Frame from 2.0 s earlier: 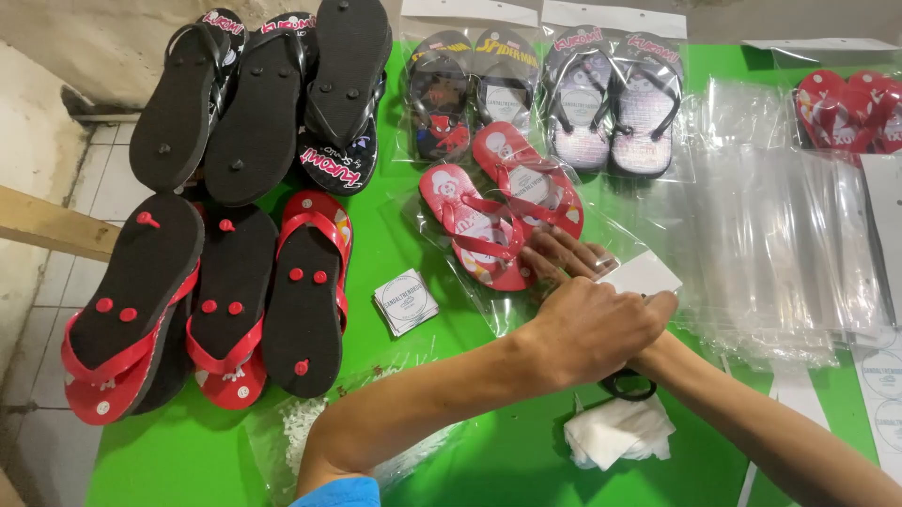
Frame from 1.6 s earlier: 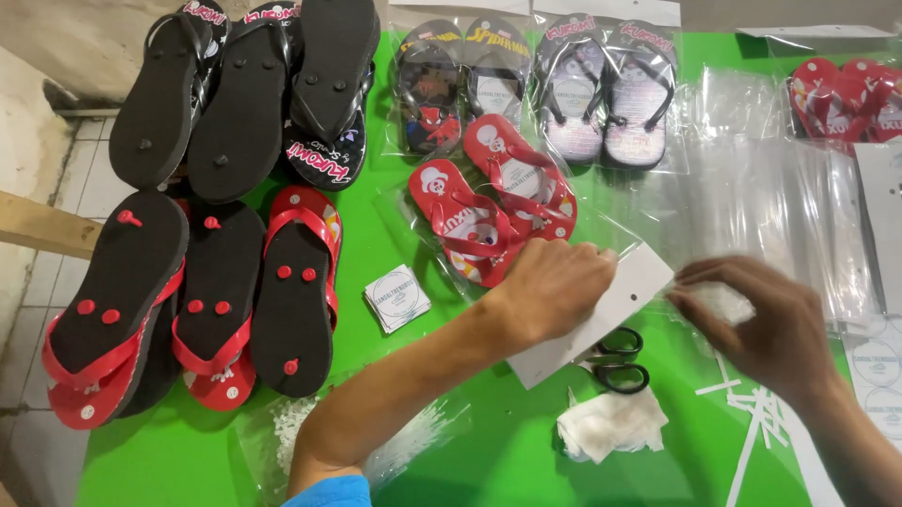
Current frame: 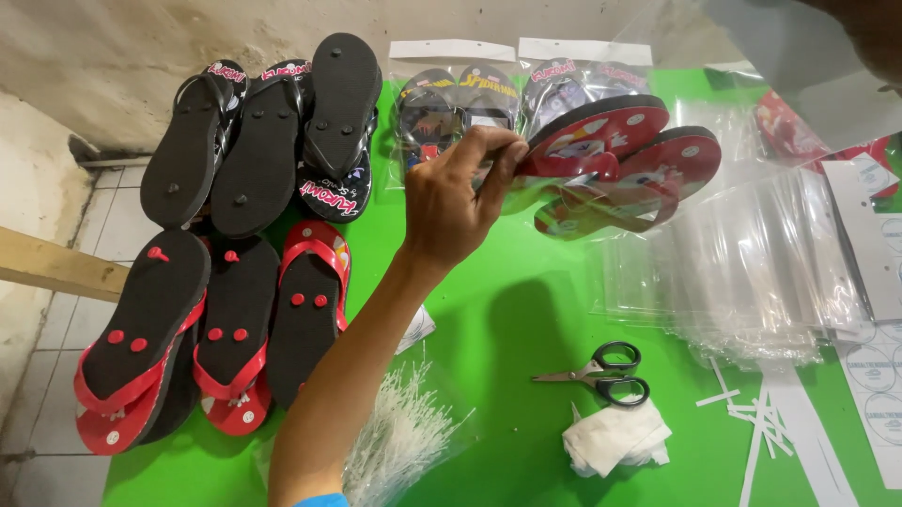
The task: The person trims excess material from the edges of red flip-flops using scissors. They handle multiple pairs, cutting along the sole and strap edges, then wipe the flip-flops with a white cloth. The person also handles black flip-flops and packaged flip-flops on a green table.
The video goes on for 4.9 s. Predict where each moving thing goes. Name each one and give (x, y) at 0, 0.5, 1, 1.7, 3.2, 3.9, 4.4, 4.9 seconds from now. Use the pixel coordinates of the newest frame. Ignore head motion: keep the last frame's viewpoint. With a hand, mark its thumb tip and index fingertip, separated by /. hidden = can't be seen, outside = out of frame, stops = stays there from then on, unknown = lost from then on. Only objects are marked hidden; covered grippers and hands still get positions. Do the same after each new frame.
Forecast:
bagged red flip-flops with white header card: (620, 148) (612, 168) (602, 193) (588, 199) (579, 204) (582, 203) (557, 195) (544, 191)
left hand: (517, 150)/(519, 144) (594, 148)/(581, 77) (573, 130)/(587, 132) (549, 142)/(548, 153) (524, 151)/(535, 101) (524, 146)/(530, 80) (471, 126)/(491, 163) (421, 96)/(419, 150)

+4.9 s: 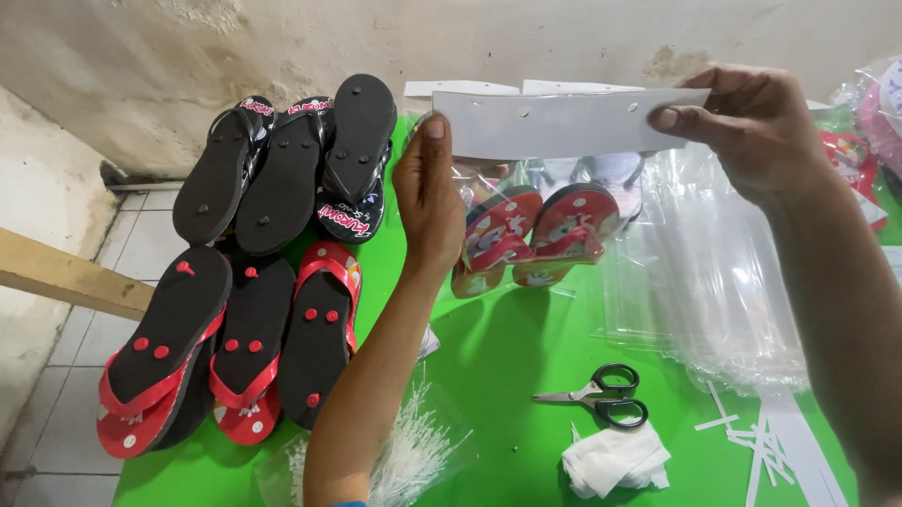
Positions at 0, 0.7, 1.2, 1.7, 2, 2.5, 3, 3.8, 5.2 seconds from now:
bagged red flip-flops with white header card: (543, 211) (544, 217) (533, 225) (522, 243) (506, 148) (480, 139) (470, 135) (461, 139) (461, 139)
nested pair of red and black flip-flops: (318, 330) (318, 330) (318, 330) (318, 330) (318, 330) (318, 330) (318, 330) (318, 330) (339, 289)
left hand: (435, 127)/(432, 173) (455, 157)/(458, 183) (441, 155)/(453, 186) (435, 157)/(448, 179) (416, 53)/(426, 76) (497, 211)/(478, 124) (474, 208)/(459, 134) (349, 300)/(310, 257) (357, 349)/(297, 273)
right hand: (670, 117)/(672, 107) (632, 117)/(601, 145) (616, 126)/(600, 162) (604, 158)/(592, 173) (598, 55)/(584, 75) (502, 210)/(510, 118) (502, 209)/(504, 122) (458, 287)/(441, 260) (315, 314)/(335, 283)

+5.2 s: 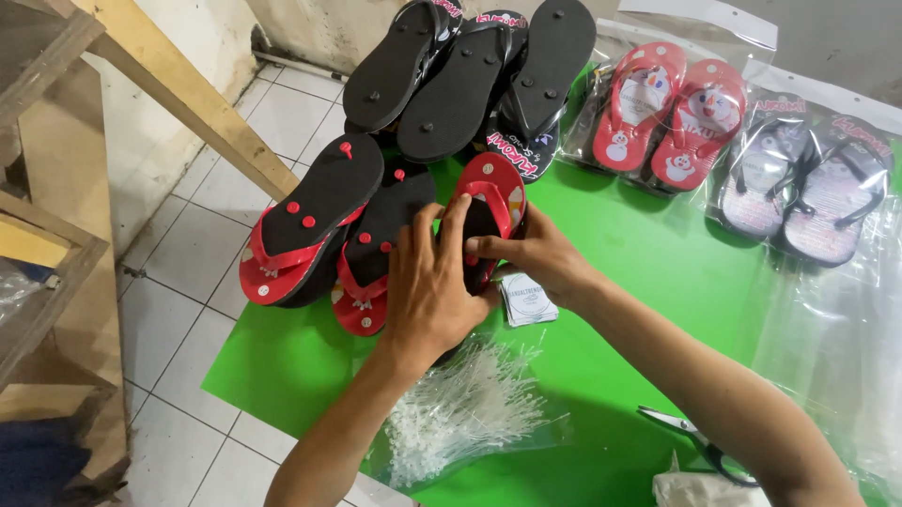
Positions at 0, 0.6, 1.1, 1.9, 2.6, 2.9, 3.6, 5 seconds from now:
nested pair of red and black flip-flops: (481, 225) (536, 72) (528, 85) stops
nested pair of red and black flip-flops: (378, 251) (388, 217) (398, 223) (444, 54) (461, 72) stops
nested pair of red and black flip-flops: (318, 268) (318, 268) (318, 268) (318, 268) (318, 268) (354, 296) (419, 298) (422, 241)
red snowman flip-flop with black sole: (285, 261) (285, 261) (285, 261) (285, 261) (291, 265) (335, 296) (415, 270) (675, 191)
red snowman flip-flop with black sole: (323, 197) (323, 197) (323, 197) (323, 197) (325, 197) (369, 236) (442, 236) (717, 273)
left hand: (487, 293)/(461, 196) (433, 251)/(396, 210) (435, 273)/(386, 204) (465, 76)/(436, 20) (372, 217)/(303, 146) (386, 276)/(355, 201) (452, 274)/(412, 208) (712, 259)/(723, 261)
right hand: (463, 243)/(481, 219) (563, 29)/(587, 23) (567, 50)/(587, 27) (789, 321)/(778, 285) (790, 383)/(771, 349) (774, 392)/(752, 357) (803, 420)/(780, 391) (725, 400)/(754, 276)

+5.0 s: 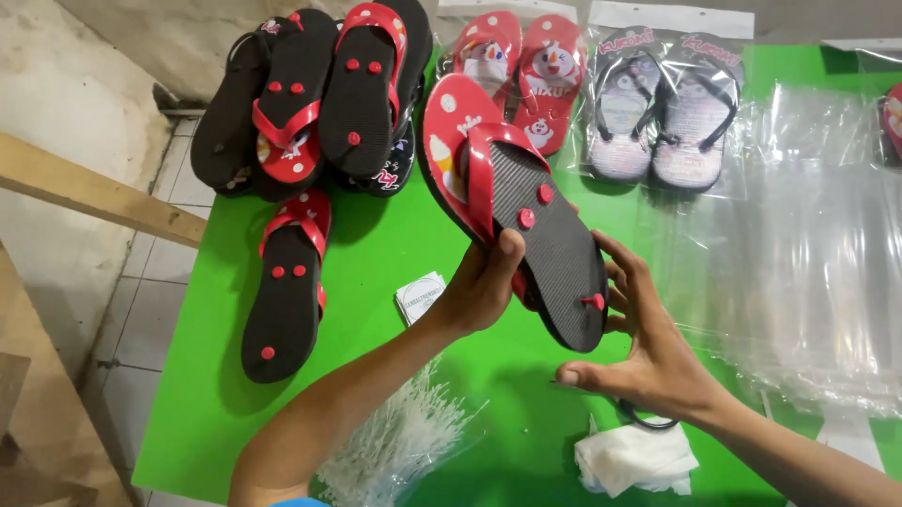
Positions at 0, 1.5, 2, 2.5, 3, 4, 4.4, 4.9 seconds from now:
red snowman flip-flop with black sole: (486, 176) (495, 177) (519, 193) (515, 195) (499, 211) (493, 238) (480, 237) (481, 238)
red snowman flip-flop with black sole: (543, 246) (706, 224) (646, 266) (566, 269) stops
black-handled scissors: (634, 406) (634, 406) (634, 406) (634, 406) (634, 406) (616, 388) (623, 386) (626, 376)
left hand: (512, 241)/(560, 228) (502, 206)/(503, 224) (526, 234)/(526, 225) (519, 233)/(520, 220) (508, 229)/(478, 203) (494, 245)/(473, 194) (465, 199)/(465, 185) (480, 206)/(474, 191)
right hand: (565, 373)/(592, 235) (759, 282)/(722, 252) (703, 224)/(678, 247) (593, 208)/(595, 217) (680, 375)/(661, 341) (643, 419)/(616, 367) (649, 422)/(623, 376) (650, 414)/(632, 369)

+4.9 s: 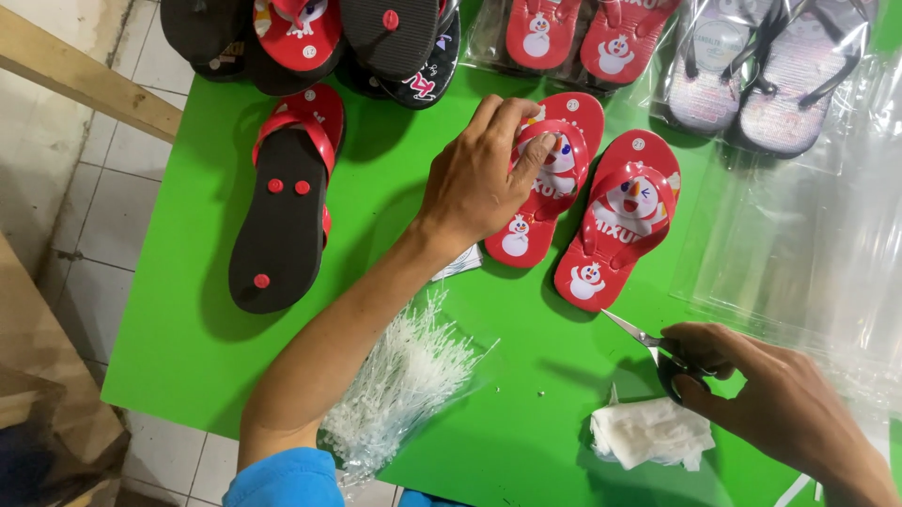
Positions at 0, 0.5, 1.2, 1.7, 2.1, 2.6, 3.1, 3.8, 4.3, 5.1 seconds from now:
red snowman flip-flop with black sole: (547, 177) (551, 178) (563, 177) (647, 193) (665, 209) (665, 253) (650, 282) (601, 250) (603, 238) (681, 172)
black-handled scissors: (660, 349) (654, 351) (662, 348) (826, 258) (801, 230) (870, 196) (882, 153) (801, 128) (797, 141) (869, 124)
left hand: (552, 136)/(536, 116) (584, 173)/(540, 115) (598, 199)/(552, 106) (655, 250)/(638, 111) (679, 289)/(673, 137) (647, 293)/(690, 162) (653, 280)/(692, 210) (601, 202)/(673, 198) (579, 171)/(656, 240) (630, 240)/(606, 91)
right hand: (678, 392)/(667, 343) (668, 389)/(657, 340) (671, 383)/(660, 338) (745, 295)/(771, 237) (704, 252)/(761, 200) (758, 234)/(780, 186) (782, 176)/(802, 146) (716, 171)/(743, 121) (722, 176)/(749, 132) (805, 125)/(814, 124)

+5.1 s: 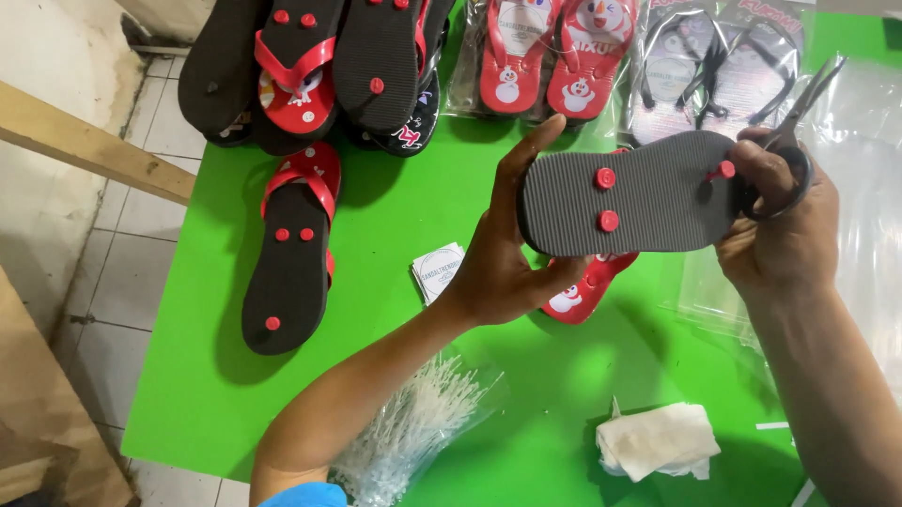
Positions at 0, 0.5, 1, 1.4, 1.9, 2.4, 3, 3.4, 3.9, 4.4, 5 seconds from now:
red snowman flip-flop with black sole: (634, 194) (596, 199) (564, 218) (542, 218) (537, 226) (535, 231) (533, 236) (535, 238) (538, 246) (544, 250) (555, 252)
black-handled scissors: (782, 141) (733, 175) (672, 245) (674, 330) (656, 330) (653, 335) (655, 338) (653, 335) stops
left hand: (592, 257)/(554, 134) (573, 236)/(535, 155) (536, 199)/(523, 171) (504, 179)/(507, 183) (499, 185)/(501, 176) (504, 202)/(499, 183) (498, 211)/(494, 183) (505, 217)/(503, 188) (513, 228)/(505, 191) (520, 232)/(512, 201) (531, 235)/(533, 215)
right hand: (738, 145)/(748, 143) (695, 187)/(704, 178) (663, 265)/(649, 253) (640, 375)/(658, 285) (617, 369)/(647, 306) (614, 388)/(645, 310) (611, 365)/(647, 313) (608, 363)/(652, 316) (609, 361)/(656, 319) (603, 363)/(656, 317) (600, 364)/(652, 318)

